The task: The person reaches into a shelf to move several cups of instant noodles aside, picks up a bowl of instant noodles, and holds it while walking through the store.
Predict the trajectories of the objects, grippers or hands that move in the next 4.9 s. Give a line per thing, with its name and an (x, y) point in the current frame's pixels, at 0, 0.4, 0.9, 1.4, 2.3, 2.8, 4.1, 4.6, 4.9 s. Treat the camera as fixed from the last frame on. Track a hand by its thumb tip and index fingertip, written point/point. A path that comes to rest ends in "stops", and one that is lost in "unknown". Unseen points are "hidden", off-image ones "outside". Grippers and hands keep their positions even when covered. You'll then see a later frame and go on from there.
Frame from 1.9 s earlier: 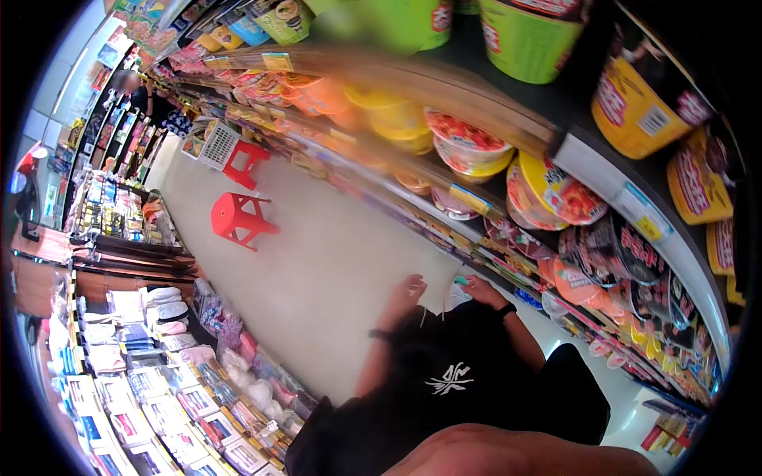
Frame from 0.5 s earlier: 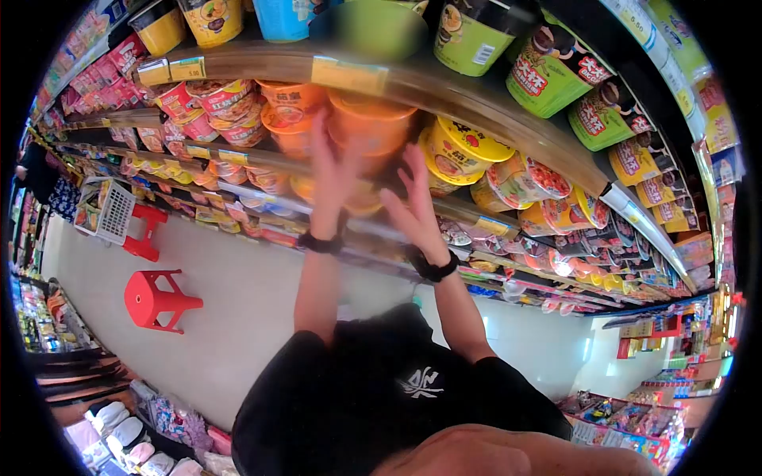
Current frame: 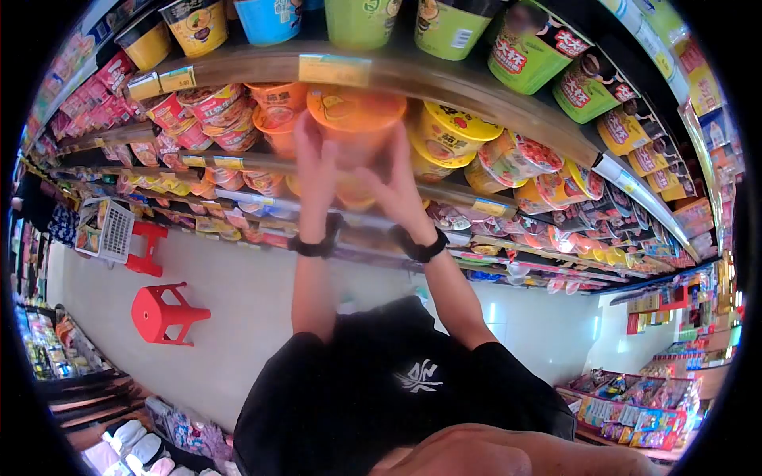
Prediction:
orange instant noodle bowl: (356, 119) (341, 181) (394, 284) (415, 316) (510, 380) (522, 387) (561, 374) (569, 402) (561, 417)
left hand: (334, 135)/(308, 109) (303, 193)/(290, 166) (383, 289)/(373, 251) (412, 300)/(421, 279) (533, 364)/(531, 359) (533, 375)/(524, 375) (574, 366)/(564, 370) (588, 400)/(577, 399) (578, 415)/(568, 413)
right hand: (355, 173)/(397, 120) (369, 227)/(386, 182) (403, 279)/(400, 259) (437, 321)/(436, 280) (545, 384)/(538, 371) (563, 397)/(555, 385) (584, 385)/(578, 378) (586, 414)/(580, 406) (578, 428)/(573, 420)

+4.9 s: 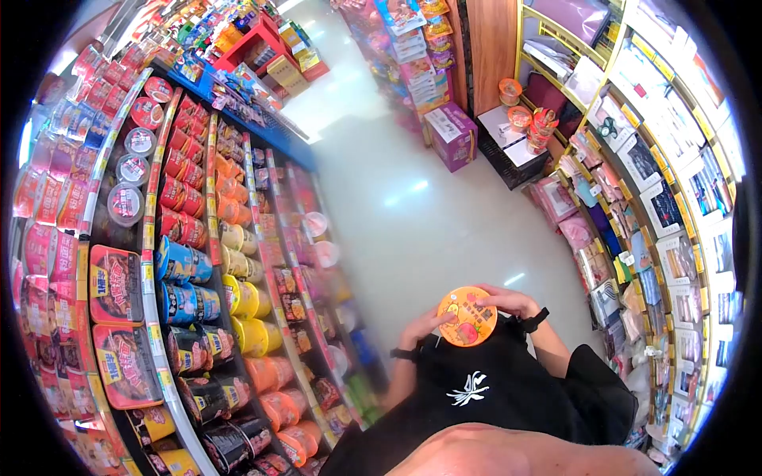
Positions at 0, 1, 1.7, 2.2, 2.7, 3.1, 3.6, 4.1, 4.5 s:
orange instant noodle bowl: (467, 317) (407, 285) (373, 254) (391, 202) (406, 148) (383, 141) (334, 150) (321, 134) (333, 104)
left hand: (454, 314)/(458, 303) (390, 275)/(396, 264) (360, 246)/(372, 253) (373, 190)/(385, 198) (388, 159)/(393, 158) (365, 153)/(373, 152) (319, 158)/(330, 158) (304, 140)/(319, 142) (317, 108)/(331, 110)
right hand: (477, 301)/(467, 292) (413, 270)/(415, 268) (378, 234)/(379, 243) (398, 181)/(404, 189) (418, 128)/(419, 139) (391, 123)/(396, 132) (337, 136)/(343, 142) (324, 122)/(332, 127) (340, 92)/(346, 98)

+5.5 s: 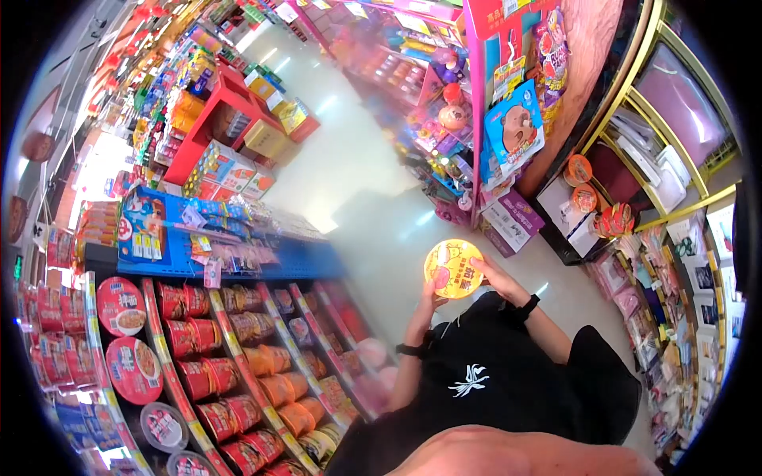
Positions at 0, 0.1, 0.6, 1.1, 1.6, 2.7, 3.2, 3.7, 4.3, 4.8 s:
orange instant noodle bowl: (454, 269) (446, 268) (388, 269) (339, 285) (333, 258) (366, 202) (336, 192) (303, 193) (289, 195) (296, 161)
left hand: (431, 281)/(439, 274) (425, 278)/(434, 270) (368, 279)/(379, 271) (324, 287)/(335, 279) (321, 263)/(333, 255) (353, 211)/(370, 208) (318, 194)/(337, 194) (285, 195)/(302, 194) unknown
right hand: (474, 261)/(467, 258) (467, 258)/(461, 255) (397, 264)/(400, 256) (344, 283)/(354, 267) (337, 248)/(344, 239) (372, 184)/(377, 188) (341, 178)/(348, 183) (309, 183)/(315, 183) (290, 185)/(300, 185) (300, 149)/(307, 152)

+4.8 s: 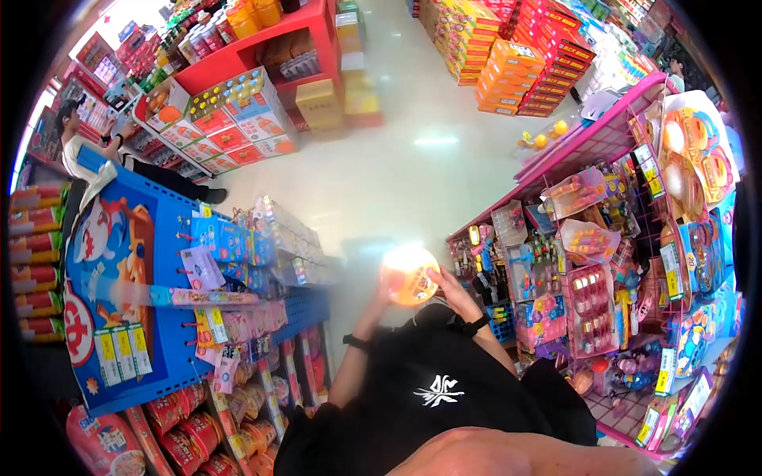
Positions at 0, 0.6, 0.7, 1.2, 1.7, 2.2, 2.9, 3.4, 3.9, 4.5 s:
orange instant noodle bowl: (410, 275) (437, 238) (436, 238) (416, 217) (368, 190) (361, 172) (389, 126) (414, 111) (398, 103) (362, 93)
right hand: (431, 273)/(426, 266) (461, 235)/(451, 234) (461, 234)/(452, 232) (438, 211)/(431, 213) (388, 186)/(386, 192) (378, 163)/(378, 173) (408, 116)/(405, 128) (433, 101)/(428, 113) (416, 93)/(412, 106) (377, 83)/(377, 96)

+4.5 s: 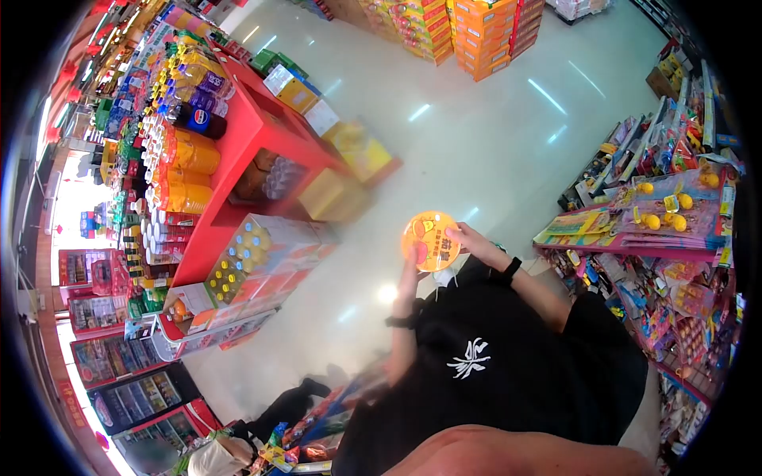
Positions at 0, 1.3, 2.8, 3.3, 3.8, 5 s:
orange instant noodle bowl: (431, 242) (438, 142) (323, 177) (281, 156) (234, 131) (208, 131)
left hand: (410, 248)/(421, 241) (421, 152)/(429, 162) (309, 188)/(325, 187) (269, 168)/(280, 164) (221, 142)/(233, 142) (283, 176)/(286, 180)
right hand: (449, 228)/(447, 228) (454, 122)/(450, 136) (336, 168)/(342, 167) (296, 149)/(299, 143) (244, 120)/(245, 117) (237, 143)/(235, 137)

